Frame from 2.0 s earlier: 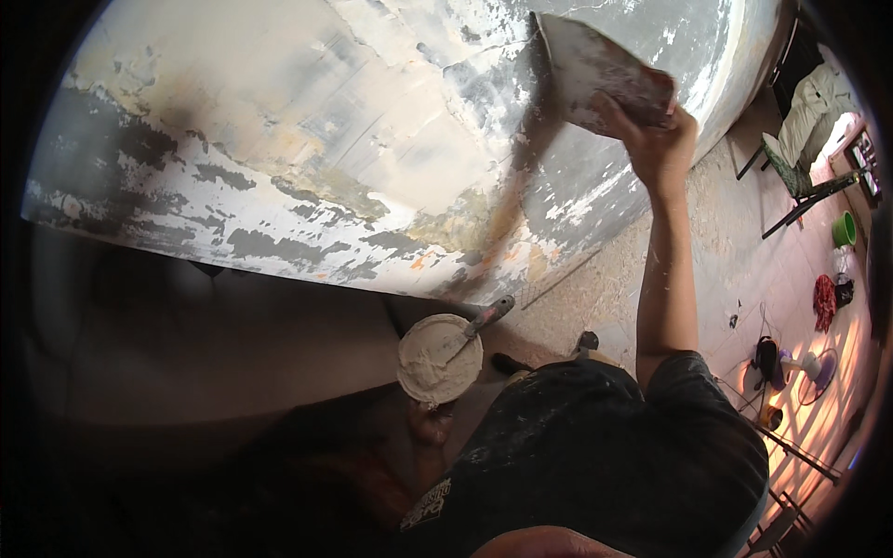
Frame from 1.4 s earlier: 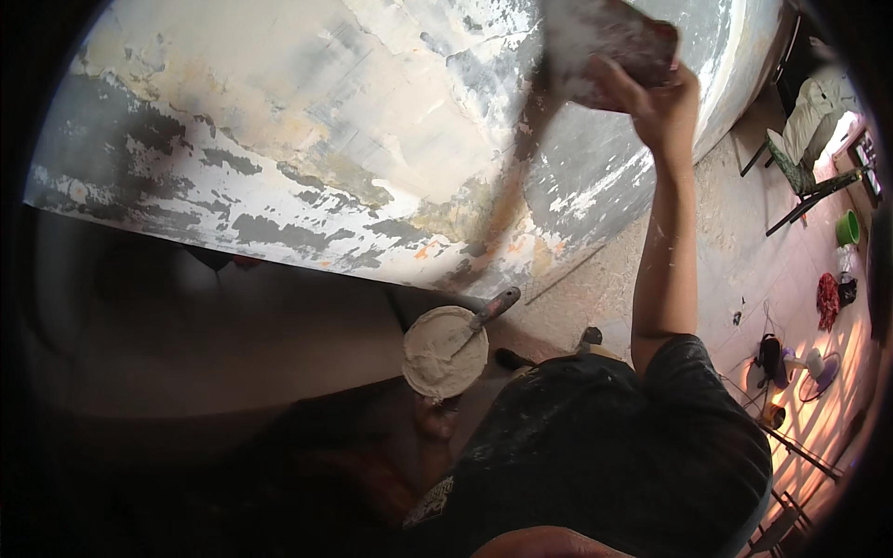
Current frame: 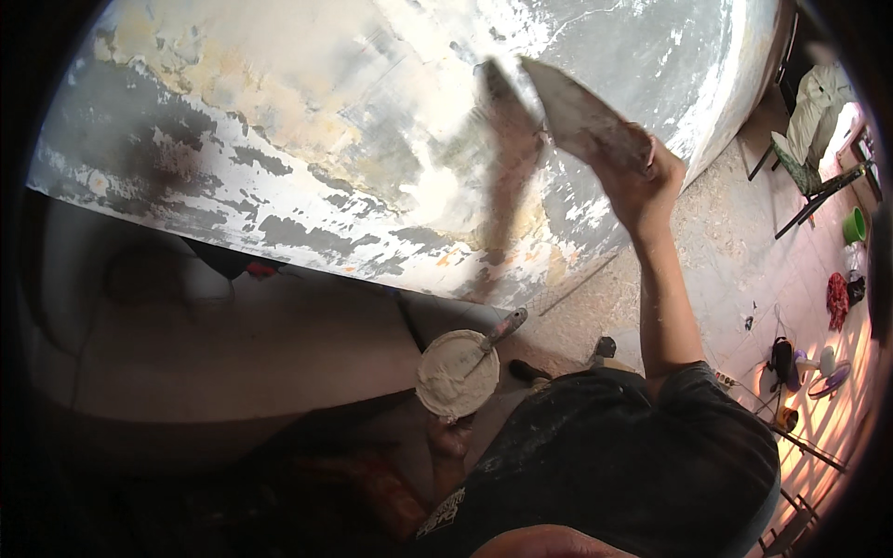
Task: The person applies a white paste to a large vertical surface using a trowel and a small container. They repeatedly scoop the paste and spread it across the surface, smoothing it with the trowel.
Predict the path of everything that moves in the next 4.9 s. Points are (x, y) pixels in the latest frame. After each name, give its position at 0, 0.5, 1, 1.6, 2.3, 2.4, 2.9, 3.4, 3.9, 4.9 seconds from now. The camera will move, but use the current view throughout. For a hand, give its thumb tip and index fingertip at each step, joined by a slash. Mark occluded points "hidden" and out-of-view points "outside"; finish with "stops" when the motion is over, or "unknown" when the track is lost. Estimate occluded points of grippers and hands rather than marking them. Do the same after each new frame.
wide red plastic trowel: (586, 123) (601, 73) (515, 102) (401, 131) (662, 130) (664, 171) (700, 233) (645, 373) (699, 192) hidden
small paste tub with putty knife: (458, 372) (460, 370) (471, 365) (480, 353) (492, 339) (500, 338) (500, 322) (485, 319) (482, 333) (508, 331)
left hand: (446, 412)/(442, 381) (450, 416)/(445, 384) (458, 411)/(453, 373) (462, 404)/(460, 366) (478, 390)/(480, 357) (482, 383)/(485, 351) (462, 346)/(493, 344) (465, 325)/(482, 305) (452, 357)/(462, 327) (474, 351)/(492, 320)
right hand: (580, 146)/(592, 129) (599, 94)/(605, 79) (534, 128)/(537, 92) (434, 161)/(433, 119) (671, 147)/(681, 127) (675, 183)/(699, 146) (716, 294)/(714, 250) (665, 351)/(653, 352) (719, 213)/(722, 179) unknown

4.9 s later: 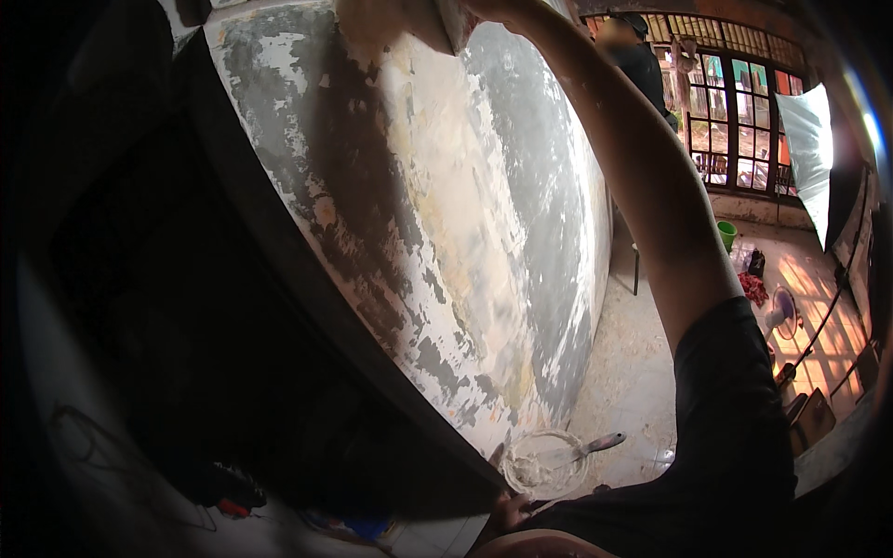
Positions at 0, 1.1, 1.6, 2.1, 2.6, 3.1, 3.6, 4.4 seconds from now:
wide red plastic trowel: (458, 21) (475, 3) (384, 35) (417, 19) (461, 1) (403, 13) (428, 6) (338, 22)
small paste tub with putty knife: (544, 465) (560, 475) (540, 465) (541, 462) (556, 456) (547, 452) (541, 452) (546, 461)
left hand: (527, 495)/(524, 468) (541, 505)/(546, 478) (524, 496)/(522, 476) (526, 494)/(519, 472) (539, 488)/(536, 464) (528, 481)/(525, 463) (527, 487)/(521, 466) (526, 487)/(528, 474)
right hand: outside outside outside/(365, 2) outside outside outside outside (340, 12)/(334, 4)

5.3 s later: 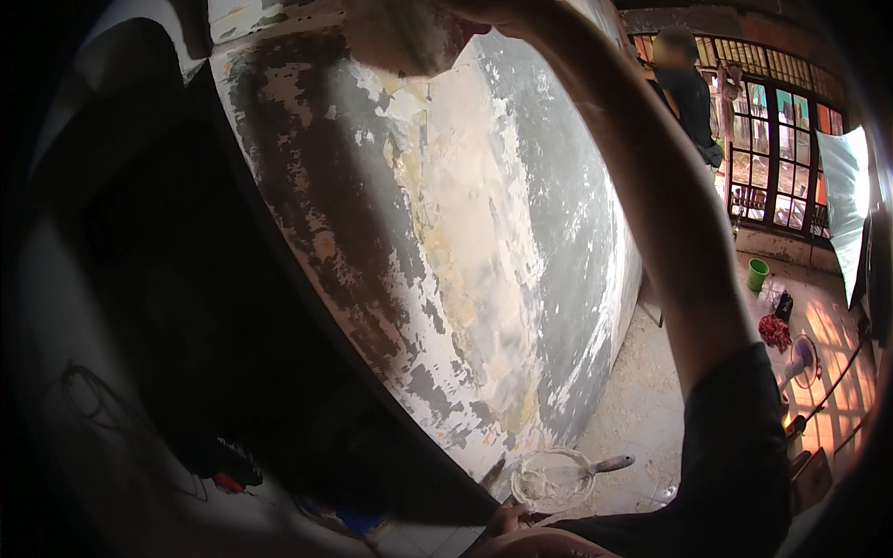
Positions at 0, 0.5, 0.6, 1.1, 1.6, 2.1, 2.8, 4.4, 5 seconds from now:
wide red plastic trowel: (426, 36) (485, 29) (441, 37) (505, 8) (454, 96) (501, 35) (461, 45) (530, 34) (492, 27)
small paste tub with putty knife: (551, 480) (555, 478) (552, 476) (570, 455) (571, 442) (581, 429) (572, 445) (589, 450) (589, 423)
left hand: (529, 506)/(532, 487) (533, 505)/(533, 487) (533, 500)/(533, 481) (552, 480)/(551, 464) (560, 467)/(558, 455) (573, 453)/(572, 444) (558, 456)/(564, 445) (569, 471)/(573, 458) (576, 451)/(572, 430)
right hand: outside outside outside outside (503, 97)/(459, 85) (511, 0)/(501, 4) outside outside outside

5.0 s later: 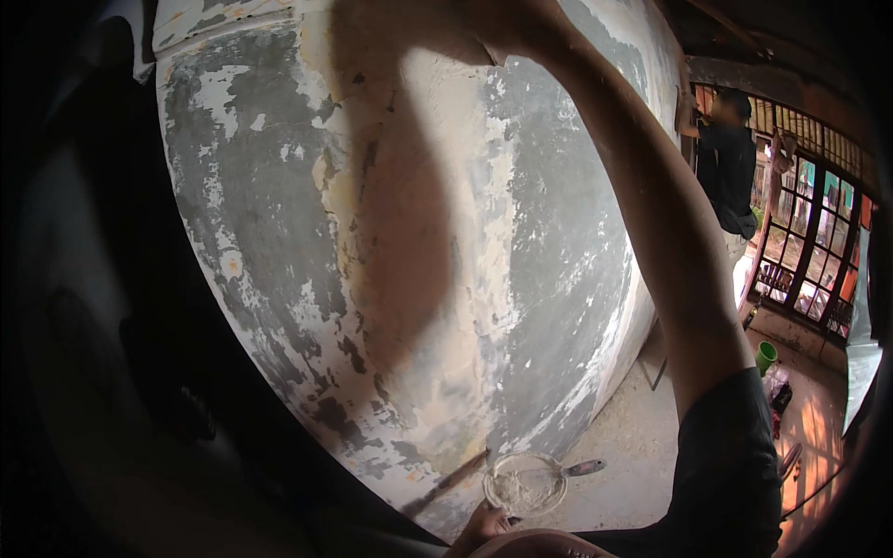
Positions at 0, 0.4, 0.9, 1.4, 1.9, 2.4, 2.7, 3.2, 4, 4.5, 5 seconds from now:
wide red plastic trowel: (488, 33) (382, 119) (517, 61) (402, 281) (627, 469) (546, 455) (517, 454) (426, 427) (487, 411) (480, 409) (403, 441)
small paste tub with putty knife: (525, 484) (529, 491) (511, 505) (504, 514) (475, 525) (400, 554) outside outside (312, 554) (310, 550) (301, 550)
left hand: (502, 509)/(505, 487) (509, 513)/(514, 492) (491, 529)/(495, 508) (478, 529)/(482, 511) (443, 552)/(451, 539) outside outside outside outside/(301, 557) outside/(302, 554) outside/(292, 553)
right hand: outside (442, 131)/(368, 116) (523, 34)/(526, 29) (462, 305)/(420, 272) (633, 474)/(637, 463) (551, 459)/(546, 454) (521, 460)/(520, 449) (431, 458)/(436, 424) (480, 425)/(487, 403) (477, 421)/(477, 405) (412, 456)/(410, 429)

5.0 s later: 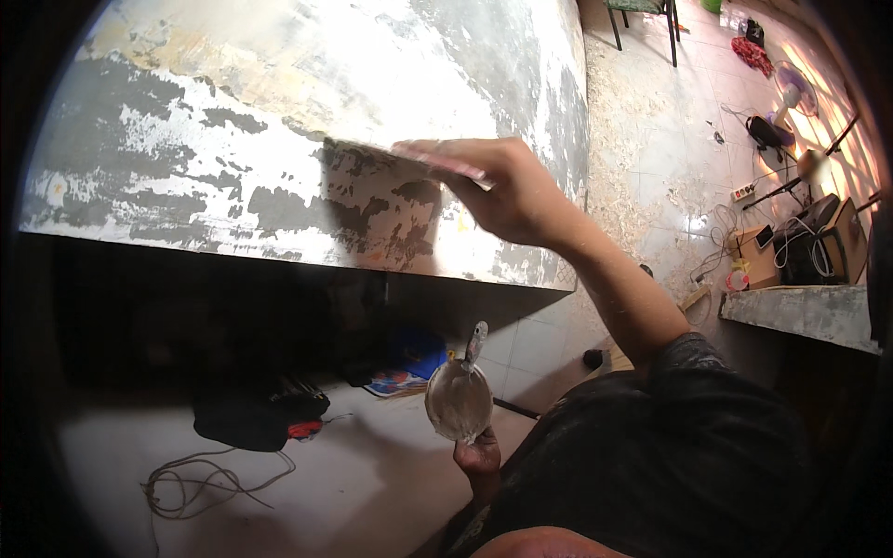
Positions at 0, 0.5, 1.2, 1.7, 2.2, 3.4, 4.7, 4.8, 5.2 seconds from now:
wide red plastic trowel: (412, 158) (370, 144) (423, 100) (485, 117) (485, 172) (516, 104) (431, 75) (423, 88) (414, 68)
small paste tub with putty knife: (459, 400) (462, 405) (469, 403) (472, 403) (471, 403) (499, 378) (549, 372) (548, 369) (543, 363)
left hand: (462, 433)/(456, 410) (466, 434)/(462, 413) (473, 434)/(466, 413) (477, 436)/(468, 413) (471, 437)/(467, 414) (506, 409)/(499, 390) (567, 404)/(552, 389) (567, 400)/(553, 385) (566, 396)/(546, 382)
right hand: (437, 167)/(406, 137) (420, 165)/(386, 120) (440, 78)/(431, 77) (488, 131)/(472, 113) (502, 170)/(477, 158) (564, 132)/(532, 69) (474, 84)/(455, 64) (467, 96)/(446, 77) (439, 67)/(436, 61)

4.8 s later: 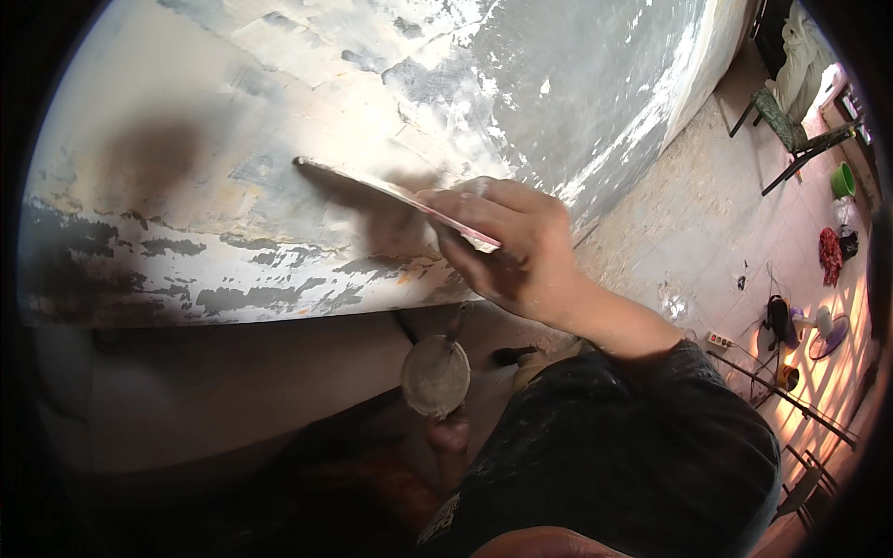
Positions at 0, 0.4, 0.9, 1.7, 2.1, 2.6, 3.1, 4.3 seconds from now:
wide red plastic trowel: (402, 198) (411, 157) (522, 110) (501, 123) (546, 95) (512, 157) (543, 244) (510, 188)
small paste tub with putty knife: (435, 377) (434, 370) (433, 368) (440, 367) (441, 376) (442, 376) (441, 386) (387, 370)
left hand: (432, 410)/(432, 389) (432, 408)/(429, 384) (433, 406)/(431, 384) (442, 404)/(438, 381) (442, 413)/(439, 389) (439, 413)/(437, 386) (436, 423)/(437, 397) (377, 398)/(386, 379)
right hand: (446, 229)/(433, 202) (440, 171)/(445, 154) (539, 138)/(537, 133) (528, 140)/(527, 128) (548, 115)/(549, 98) (540, 171)/(544, 141) (558, 253)/(568, 222) (520, 190)/(540, 181)

